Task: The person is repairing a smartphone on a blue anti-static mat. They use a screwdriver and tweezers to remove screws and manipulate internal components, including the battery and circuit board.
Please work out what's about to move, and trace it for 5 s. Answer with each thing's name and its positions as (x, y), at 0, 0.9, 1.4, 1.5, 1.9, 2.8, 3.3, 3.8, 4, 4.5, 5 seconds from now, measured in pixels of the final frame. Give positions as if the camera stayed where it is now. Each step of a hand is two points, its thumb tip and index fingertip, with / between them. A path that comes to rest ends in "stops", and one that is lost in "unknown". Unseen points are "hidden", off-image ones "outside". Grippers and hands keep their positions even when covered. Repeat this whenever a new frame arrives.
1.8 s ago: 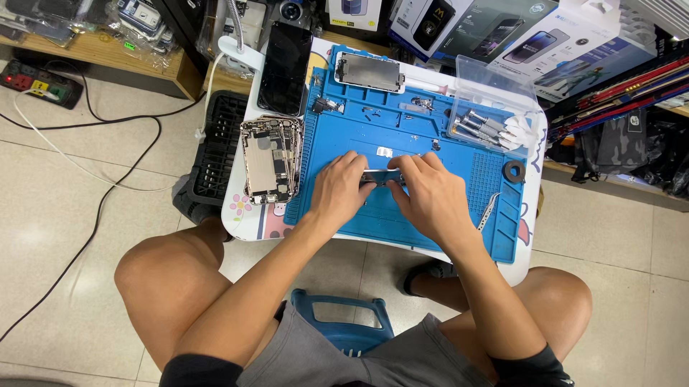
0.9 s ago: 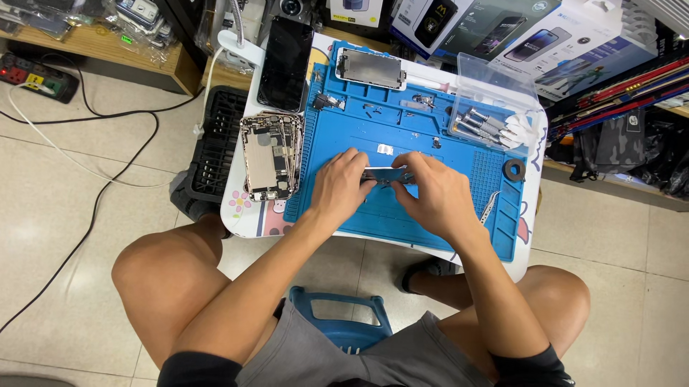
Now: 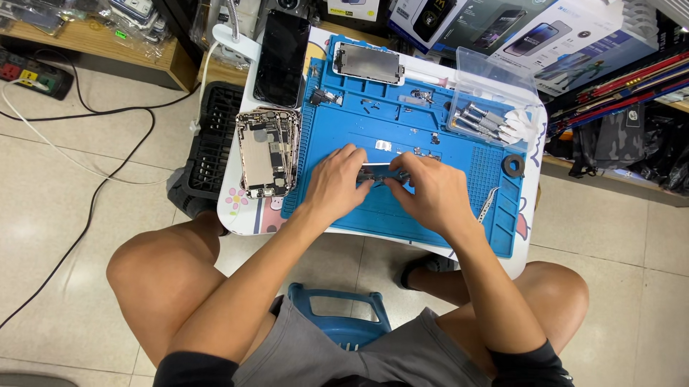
silver phone back housing: (380, 171) (382, 173) (383, 171) (383, 172) (385, 171) (388, 171) (385, 170) (392, 169) stops
blue precision screwdriver: (401, 176) (407, 176) (411, 176) (410, 176) (412, 175) (412, 180) (416, 178) (484, 181) (534, 194) (529, 203) (524, 194)
right hand: (391, 179)/(392, 170) (396, 176)/(402, 175) (396, 173)/(405, 173) (396, 174)/(406, 173) (397, 174)/(408, 174) (396, 177)/(406, 177) (403, 177)/(412, 177) (470, 182)/(475, 176) (521, 196)/(524, 182) (516, 199)/(522, 190) (513, 194)/(522, 188)

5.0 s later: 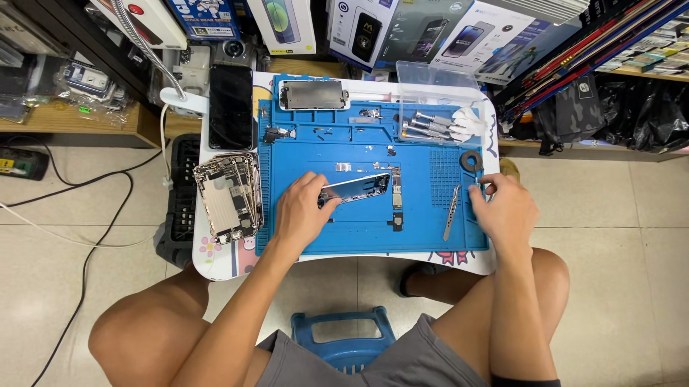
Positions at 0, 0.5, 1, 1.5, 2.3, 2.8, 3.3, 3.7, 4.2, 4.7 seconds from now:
blue precision screwdriver: (483, 188) (472, 198) stops
metal tweezers: (451, 214) (450, 216) (393, 197) (350, 204) (361, 197) (362, 142) (361, 140) (378, 154) (382, 215) (396, 224)
right hand: (476, 189)/(484, 181) (452, 202)/(458, 210) (412, 199)/(399, 192) (367, 205)/(362, 203) (388, 188)/(378, 188) (384, 137)/(378, 134) (382, 140)/(376, 134) (396, 150)/(394, 141) (397, 223)/(393, 208) (394, 219)/(400, 204)

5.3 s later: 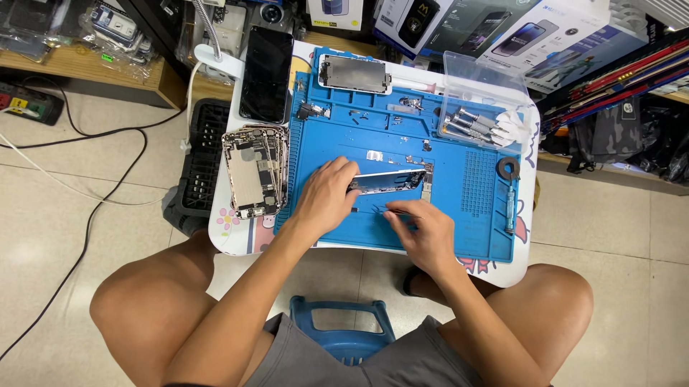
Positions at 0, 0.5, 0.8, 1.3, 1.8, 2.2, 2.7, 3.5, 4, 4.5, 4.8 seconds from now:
metal tweezers: (401, 213) (395, 211) (394, 211) (393, 211) (469, 173) (458, 134) stops
right hand: (389, 210)/(385, 205) (382, 207)/(377, 203) (382, 206)/(377, 204) (380, 206)/(375, 204) (451, 160)/(447, 162) (444, 127)/(441, 131) (439, 128)/(438, 129) stops

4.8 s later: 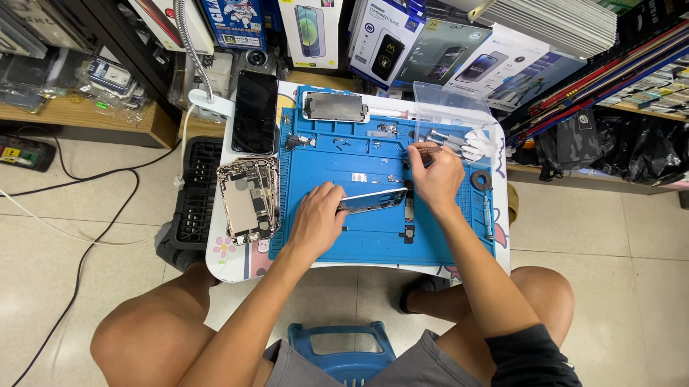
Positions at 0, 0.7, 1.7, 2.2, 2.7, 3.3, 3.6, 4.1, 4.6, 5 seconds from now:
metal tweezers: (427, 151) (462, 186) (385, 226) (386, 226) (385, 226) (434, 194) (436, 155) (424, 151) stops
right hand: (413, 147)/(411, 149) (442, 172)/(434, 177) (372, 222)/(367, 219) (372, 223)/(368, 221) (373, 222)/(369, 220) (417, 183)/(409, 183) (417, 148)/(415, 147) (410, 147)/(409, 150) stops

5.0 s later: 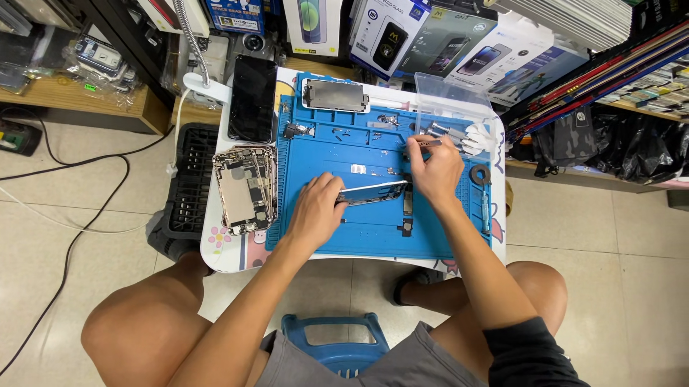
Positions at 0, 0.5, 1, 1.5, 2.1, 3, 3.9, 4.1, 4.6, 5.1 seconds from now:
silver phone back housing: (371, 195) (371, 195) (378, 191) (380, 188) (397, 207) (401, 245) (364, 192) stops
blue precision screwdriver: (484, 210) (484, 210) (484, 210) (484, 210) (484, 210) (484, 210) (485, 203) (484, 202) (485, 204) (510, 196)
metal tweezers: (426, 143) (459, 194) (453, 217) (453, 204) (447, 205) stops
left hand: (343, 204)/(341, 198) (342, 206)/(342, 201) (352, 197)/(349, 202) (358, 203)/(353, 175) (385, 232)/(370, 205) (392, 267)/(399, 219) (357, 214)/(350, 178) (357, 217)/(351, 178) (352, 220)/(341, 173) (350, 216)/(341, 176)
right hand: (413, 139)/(411, 142) (448, 185)/(440, 177) (436, 220)/(445, 197) (446, 214)/(445, 199) (413, 214)/(404, 225) (398, 225)/(402, 225) (486, 208)/(495, 206) (483, 212)/(492, 210) (485, 215)/(489, 215) (508, 196)/(516, 193)

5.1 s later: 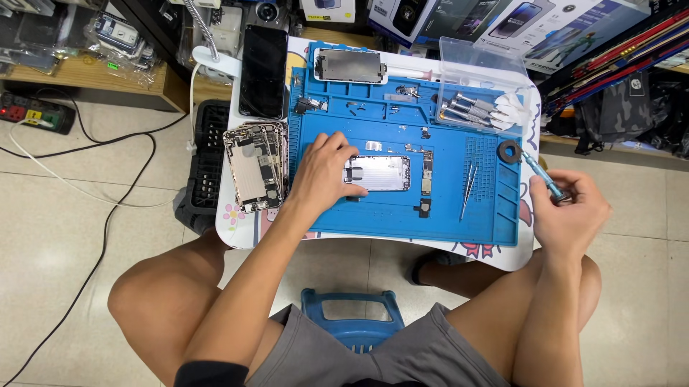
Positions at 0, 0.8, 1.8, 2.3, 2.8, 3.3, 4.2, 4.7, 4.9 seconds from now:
blue precision screwdriver: (543, 176) (396, 143) (386, 147) (386, 146) (387, 147) (387, 146) (370, 150) stops
left hand: (365, 195)/(356, 154) (360, 195)/(362, 166) (362, 195)/(361, 168) (362, 194)/(358, 169) (362, 195)/(358, 170) (362, 196)/(358, 170) (362, 193)/(362, 167) (365, 193)/(365, 161) (366, 193)/(365, 161)
right hand: (540, 176)/(549, 173) (398, 138)/(398, 140) (384, 147)/(386, 144) (385, 148)/(386, 145) (386, 148)/(387, 145) (386, 148)/(387, 144) (374, 139)/(384, 145) (370, 139)/(376, 136) (376, 145)/(375, 138)

